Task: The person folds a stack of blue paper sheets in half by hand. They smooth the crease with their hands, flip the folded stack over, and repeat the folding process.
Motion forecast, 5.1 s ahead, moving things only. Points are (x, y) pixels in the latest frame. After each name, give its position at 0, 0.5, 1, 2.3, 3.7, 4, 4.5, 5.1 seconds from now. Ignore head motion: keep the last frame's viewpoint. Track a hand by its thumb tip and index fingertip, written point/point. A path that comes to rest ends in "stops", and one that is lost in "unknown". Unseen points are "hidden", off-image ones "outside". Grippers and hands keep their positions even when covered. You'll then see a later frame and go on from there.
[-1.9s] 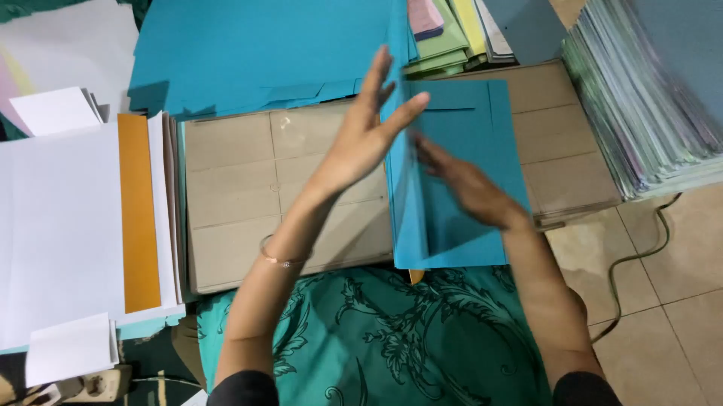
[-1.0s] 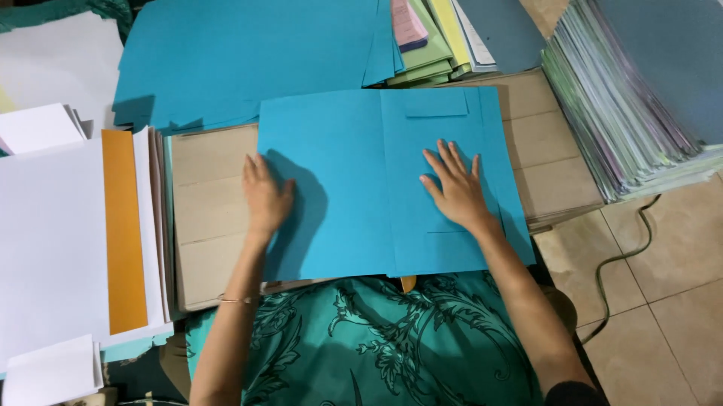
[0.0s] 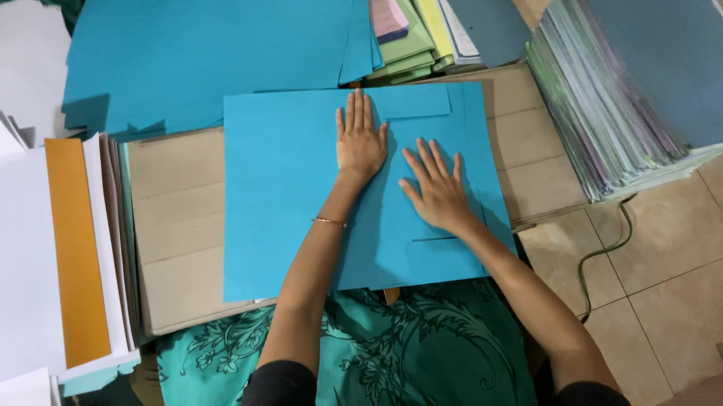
left hand: (388, 123)/(366, 97) (388, 125)/(368, 97) (386, 122)/(367, 94) (387, 122)/(367, 94) (388, 250)/(382, 215) (388, 249)/(382, 214) (388, 250)/(381, 215) (397, 234)/(377, 196)
right hand: (402, 184)/(404, 152) (390, 142)/(398, 103) (382, 98)/(387, 72) (473, 158)/(498, 137) (400, 263)/(405, 227) (389, 262)/(391, 227) (387, 159)/(393, 127) (391, 118)/(402, 90)

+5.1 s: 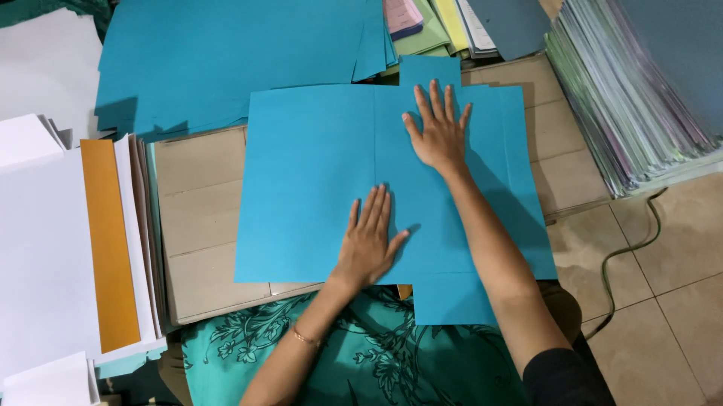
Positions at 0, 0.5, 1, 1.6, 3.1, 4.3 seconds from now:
blue paper folder: (384, 184) (386, 184) (384, 184) (379, 190) (370, 177) (230, 58)
left hand: (410, 233)/(391, 195) (407, 126)/(381, 95) (409, 159)/(385, 129) (412, 212)/(389, 180) (399, 218)/(376, 185) (404, 106)/(381, 78)
right hand: (404, 116)/(416, 88) (406, 116)/(416, 86) (405, 116)/(415, 87) (405, 156)/(417, 126) (580, 207)/(586, 209) (418, 71)/(419, 57)

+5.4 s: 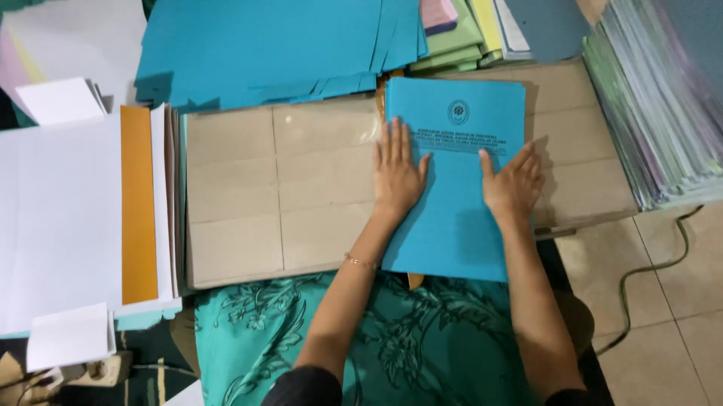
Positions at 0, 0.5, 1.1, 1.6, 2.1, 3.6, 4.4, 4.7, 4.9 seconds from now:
blue paper folder: (454, 178) (451, 178) (453, 174) (464, 173) (463, 166) (379, 195) (387, 182) stops
left hand: (430, 155)/(405, 124) (415, 164)/(385, 137) (410, 167)/(390, 138) (403, 168)/(402, 137) (399, 168)/(391, 135) (282, 168)/(313, 137) (356, 215)/(326, 176) (425, 184)/(405, 152) (414, 144)/(396, 116)
right hand: (480, 153)/(532, 146) (487, 162)/(533, 160) (499, 182)/(521, 182) (499, 186)/(530, 157) (504, 173)/(536, 153) (380, 224)/(361, 175) (435, 179)/(453, 153) stops

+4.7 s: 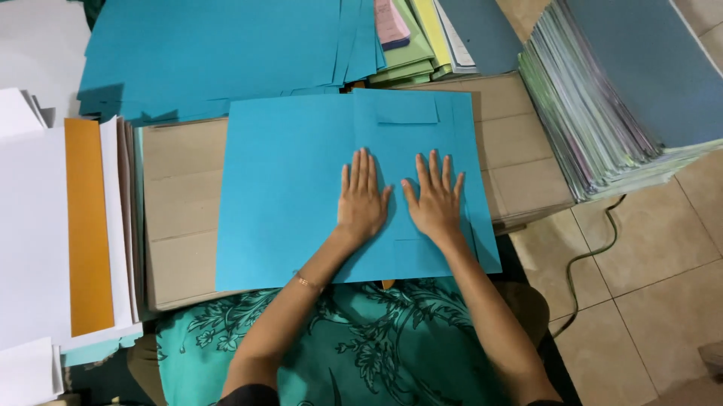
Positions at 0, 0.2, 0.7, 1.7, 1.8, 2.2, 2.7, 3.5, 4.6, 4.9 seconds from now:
left hand: (393, 188)/(372, 158) (380, 151)/(362, 125) (375, 130)/(358, 106) (373, 129)/(361, 104) (373, 129)/(362, 103) (372, 127)/(362, 102) (372, 127)/(362, 101) (373, 128)/(363, 103) (374, 132)/(367, 112) (399, 196)/(383, 165)
right hand: (402, 182)/(417, 156) (402, 183)/(417, 157) (391, 171)/(408, 144) (371, 95)/(389, 74) (371, 94)/(389, 73) (396, 101)/(422, 81) (429, 104)/(454, 89) (449, 177)/(474, 155) (434, 274)/(439, 206) (421, 284)/(426, 210)

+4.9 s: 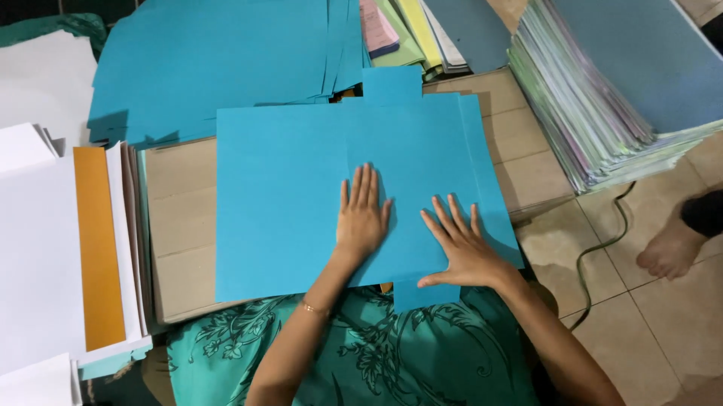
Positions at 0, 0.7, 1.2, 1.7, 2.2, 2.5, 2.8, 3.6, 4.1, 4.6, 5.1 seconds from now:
blue paper folder: (359, 194) (359, 195) (360, 190) (362, 189) (359, 192) (361, 189) (364, 159) (236, 78) (233, 58) (224, 62) (224, 62)
left hand: (393, 202)/(376, 172) (388, 244)/(383, 215) (388, 242)/(380, 213) (389, 237)/(379, 206) (392, 242)/(381, 212) (394, 255)/(381, 222) (397, 265)/(375, 219) (283, 111)/(267, 97) (292, 107)/(281, 97) (341, 147)/(309, 123) (393, 192)/(360, 164)
right hand: (419, 288)/(421, 213) (396, 237)/(389, 202) (363, 145)/(374, 110) (361, 114)/(380, 84) (456, 174)/(498, 163) (499, 182)/(509, 185) (535, 141)/(540, 147) (359, 41)/(363, 36) (359, 37)/(364, 27) (368, 129)/(382, 94) (446, 166)/(474, 153)

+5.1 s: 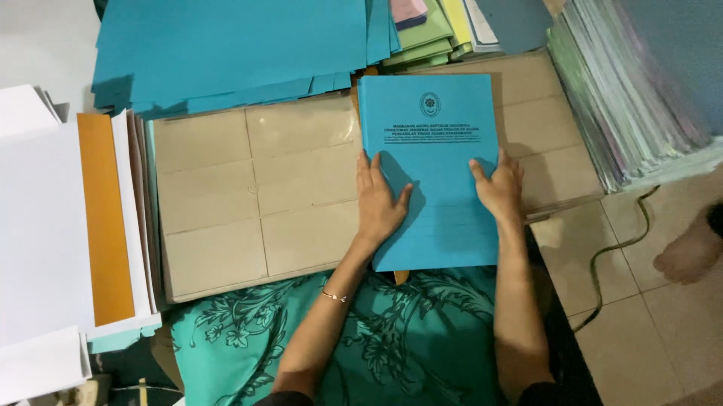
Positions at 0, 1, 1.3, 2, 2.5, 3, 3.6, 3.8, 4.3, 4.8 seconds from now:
blue paper folder: (435, 169) (428, 172) (427, 172) (343, 192) (355, 187) (353, 187) (353, 190) (355, 190) stops
left hand: (411, 187)/(378, 154) (394, 199)/(366, 166) (396, 200)/(359, 155) (199, 224)/(186, 173) (234, 244)/(210, 213) (383, 219)/(360, 180) (377, 137)/(351, 108) stops
right hand: (470, 161)/(500, 148) (464, 157)/(494, 145) (519, 138)/(496, 111) (316, 240)/(306, 203) (383, 203)/(386, 172) (381, 202)/(386, 168) (382, 203)/(386, 171) (383, 203)/(385, 169) (378, 168)/(386, 131) (377, 120)/(377, 87)

